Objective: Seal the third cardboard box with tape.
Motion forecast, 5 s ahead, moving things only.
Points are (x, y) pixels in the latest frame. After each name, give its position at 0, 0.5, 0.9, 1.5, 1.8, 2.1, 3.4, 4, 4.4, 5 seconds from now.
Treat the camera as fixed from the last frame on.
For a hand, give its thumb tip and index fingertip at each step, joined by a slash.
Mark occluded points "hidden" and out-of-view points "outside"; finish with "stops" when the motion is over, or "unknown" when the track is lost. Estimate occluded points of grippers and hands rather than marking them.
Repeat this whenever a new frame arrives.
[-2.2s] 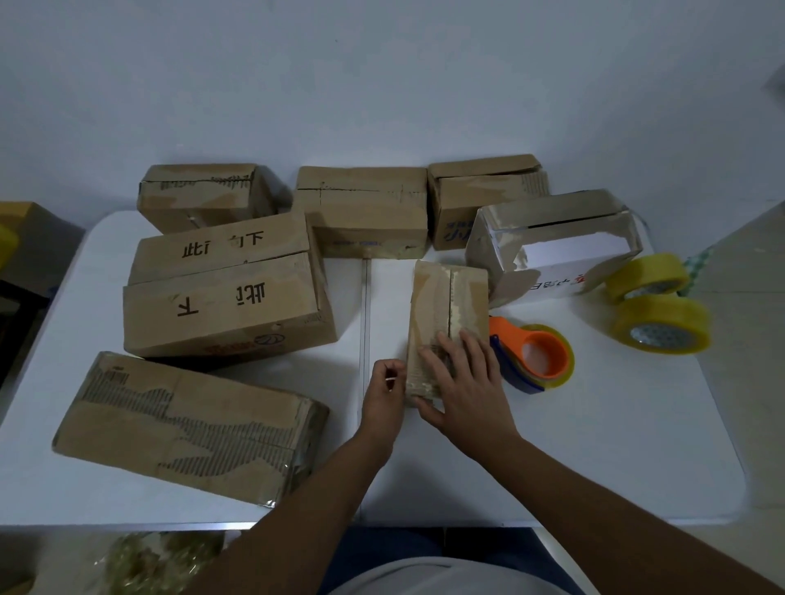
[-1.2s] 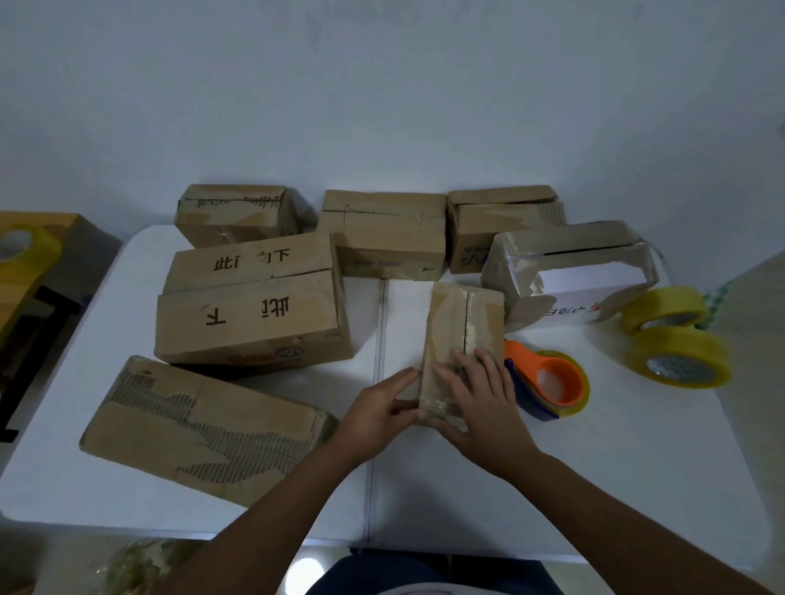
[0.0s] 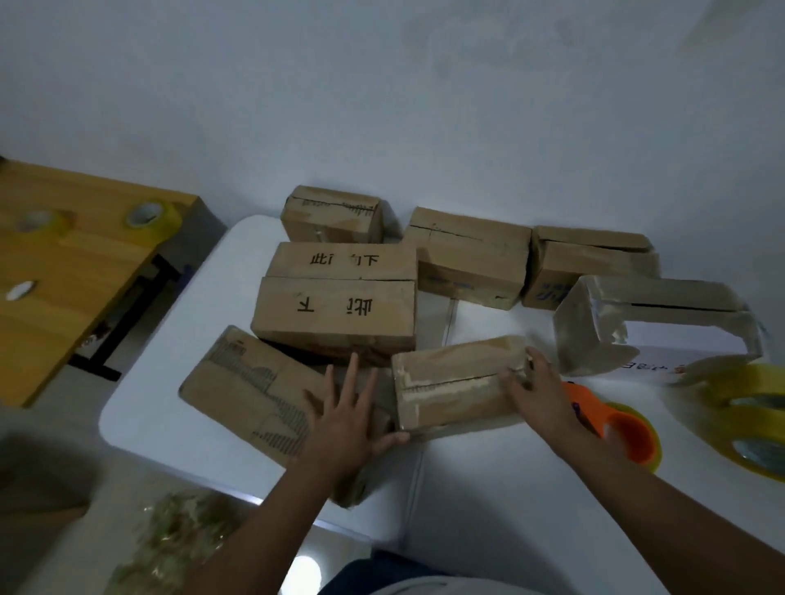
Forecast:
small narrow taped cardboard box: (464, 385) (390, 417) (363, 411) (365, 428) stops
long cardboard box with torn surface: (270, 407) (217, 371) (203, 364) stops
large cardboard box with black Chinese characters: (339, 297) (339, 297) (340, 297) (381, 298) (393, 292) (419, 310) (495, 353) (499, 375) stops
orange and blue tape dispenser: (616, 429) (616, 429) (616, 429) (616, 429) (616, 429) (616, 429) (613, 388) (528, 350) (524, 356) (526, 360)
left hand: (407, 431)/(374, 362) (308, 389)/(293, 345) (286, 336)/(273, 312) (315, 289)/(302, 267) (327, 285)/(320, 252) (353, 292)/(354, 268) (467, 356)/(479, 335) (465, 378)/(479, 355) (462, 370)/(484, 355) (474, 310)/(483, 324)
right hand: (500, 371)/(523, 346) (433, 396)/(460, 364) (431, 355)/(432, 357) (453, 318)/(448, 313) (472, 326)/(475, 327) (511, 335)/(502, 325) (649, 399)/(640, 406) (544, 316)/(548, 342) (540, 324)/(540, 344) (538, 328)/(543, 343)

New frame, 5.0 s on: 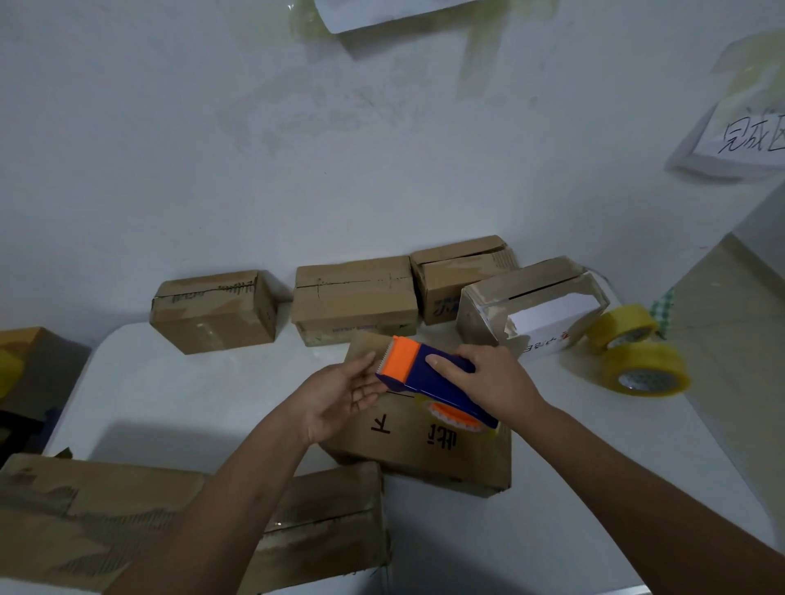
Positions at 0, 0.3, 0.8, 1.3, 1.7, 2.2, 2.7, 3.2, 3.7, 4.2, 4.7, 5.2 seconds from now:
large cardboard box with black Chinese characters: (420, 413) (420, 413) (420, 413) (420, 413) (420, 413) (420, 413) (413, 410) (412, 412) (410, 417) (422, 413) (435, 413) (407, 397)
orange and blue tape dispenser: (438, 383) (438, 382) (441, 384) (445, 378) (471, 390) (450, 391) (440, 391) (436, 393) (438, 393) (452, 393) (542, 415) (493, 417)
left hand: (375, 356)/(388, 366) (386, 349)/(395, 359) (391, 365)/(399, 366) (377, 350)/(388, 356) (311, 358)/(315, 362) (314, 367)/(315, 372) (332, 387)/(341, 390) (321, 384)/(332, 388) (348, 362)/(340, 344) (359, 369)/(352, 340) (361, 369)/(349, 340) (415, 383)/(389, 342)
right hand: (432, 356)/(444, 364) (435, 357)/(448, 368) (439, 360)/(439, 360) (434, 351)/(448, 360) (443, 363)/(472, 372) (424, 363)/(465, 377) (414, 364)/(455, 374) (409, 363)/(450, 374) (406, 361)/(449, 370) (417, 365)/(461, 370) (509, 388)/(551, 403) (474, 391)/(508, 411)

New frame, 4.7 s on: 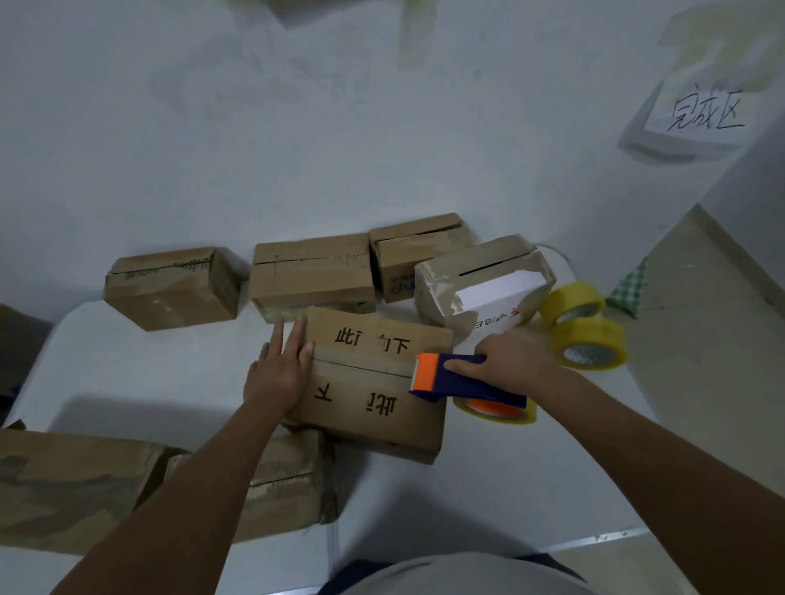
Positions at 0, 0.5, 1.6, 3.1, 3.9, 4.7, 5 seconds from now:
small narrow taped cardboard box: (260, 486) (260, 486) (260, 486) (260, 486) (260, 486) (237, 490) (213, 472)
large cardboard box with black Chinese characters: (365, 383) (335, 368) (329, 364) (329, 360) (339, 359) (327, 369) (324, 369)
orange and blue tape dispenser: (472, 385) (427, 387) (462, 411) (453, 405) (470, 385) (468, 392) (468, 392)
left hand: (306, 343)/(298, 315) (353, 355)/(336, 317) (389, 361)/(373, 328) (404, 375)/(378, 334) (408, 398)/(390, 343) (297, 519)/(304, 424) (273, 480)/(269, 405)
right hand: (442, 359)/(484, 374) (410, 363)/(445, 382) (448, 386)/(477, 406) (438, 380)/(449, 389) (479, 385)/(477, 366) (375, 365)/(380, 340) (326, 415)/(346, 354)

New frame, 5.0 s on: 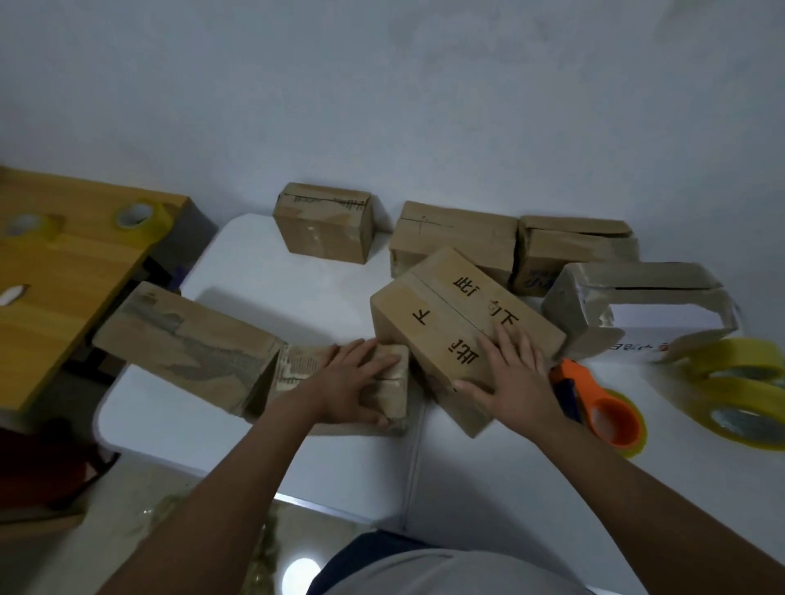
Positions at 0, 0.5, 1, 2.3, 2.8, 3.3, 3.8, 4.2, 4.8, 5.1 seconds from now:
small narrow taped cardboard box: (340, 389) (314, 354) (306, 336) (297, 303) stops
large cardboard box with black Chinese characters: (466, 335) (477, 342) (478, 341) (466, 357) (475, 350) (490, 352) (512, 344) stops
orange and blue tape dispenser: (597, 409) (597, 409) (597, 409) (597, 409) (595, 406) (609, 397) (634, 394) (616, 416) (611, 422) (626, 426)
left hand: (385, 417)/(396, 350) (367, 322)/(335, 302) (345, 333)/(354, 324) (463, 368)/(459, 327) (466, 430)/(485, 381) (481, 426)/(502, 380) (546, 341)/(549, 348) (556, 361)/(559, 369) (525, 362)/(532, 369) (466, 344)/(472, 348)
right hand: (456, 378)/(480, 328) (454, 387)/(490, 340) (471, 375)/(487, 344) (536, 389)/(523, 384) (574, 416)/(590, 428) (623, 418)/(618, 417) (655, 380)/(647, 393) (628, 397)/(625, 396) (610, 390)/(608, 394) (610, 392)/(612, 395)

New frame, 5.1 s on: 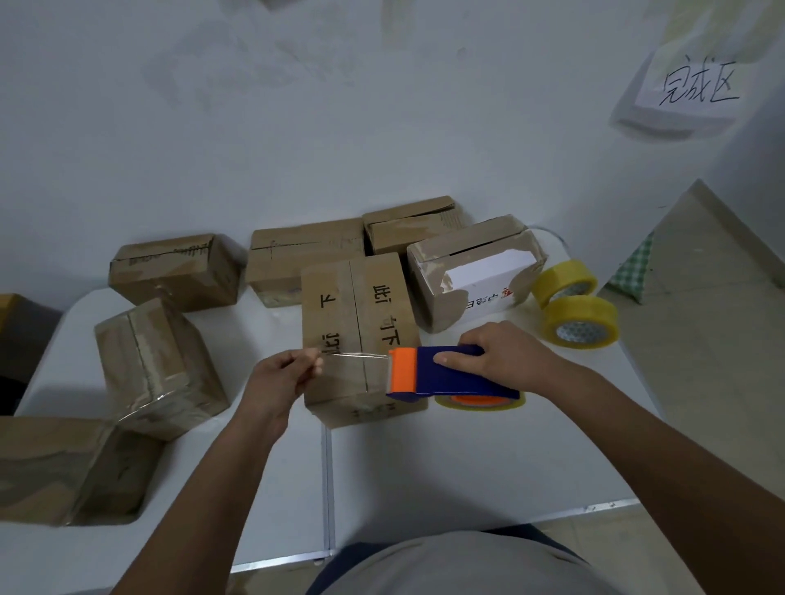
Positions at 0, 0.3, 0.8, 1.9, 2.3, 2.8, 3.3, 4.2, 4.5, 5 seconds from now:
orange and blue tape dispenser: (454, 375) (452, 377) (496, 376) (488, 375) (465, 393) (462, 395) (461, 397) (481, 397) (504, 397) (487, 392)
left hand: (315, 352)/(324, 354) (316, 361)/(320, 367) (267, 393)/(270, 393) (310, 393)/(281, 400) (294, 389)/(270, 391) (250, 396)/(269, 395) (268, 424)/(291, 377) (404, 375)/(407, 339) (410, 376)/(407, 337) (415, 379)/(406, 337)
right hand: (434, 351)/(449, 352) (425, 352)/(445, 354) (467, 350)/(492, 358) (459, 347)/(492, 362) (444, 366)/(478, 389) (442, 369)/(477, 391) (445, 370)/(479, 393) (468, 374)/(506, 394) (484, 372)/(519, 392) (485, 381)/(498, 376)

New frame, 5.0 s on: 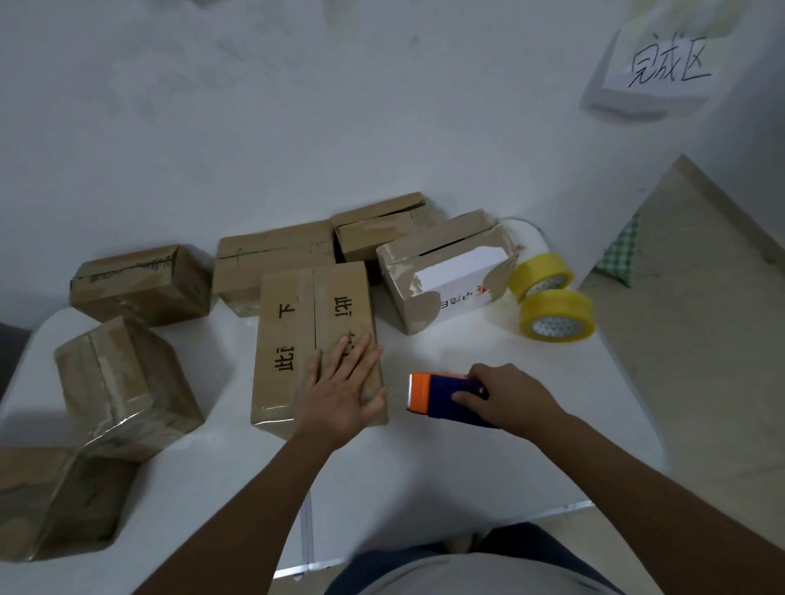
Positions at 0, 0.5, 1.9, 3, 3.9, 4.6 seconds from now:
large cardboard box with black Chinese characters: (316, 347) (312, 355) (306, 353) (310, 351) (309, 347) (302, 355)
orange and blue tape dispenser: (456, 399) (492, 380) (452, 388) stops
left hand: (383, 388)/(375, 344) (378, 388)/(366, 341) (356, 412)/(361, 359) (366, 410)/(362, 360) (365, 411)/(361, 361) (330, 362)/(338, 332)
right hand: (455, 387)/(470, 380) (477, 364)/(498, 360) (405, 387)/(406, 395) (405, 384)/(409, 393) (375, 409)/(370, 375) (379, 410)/(378, 357)

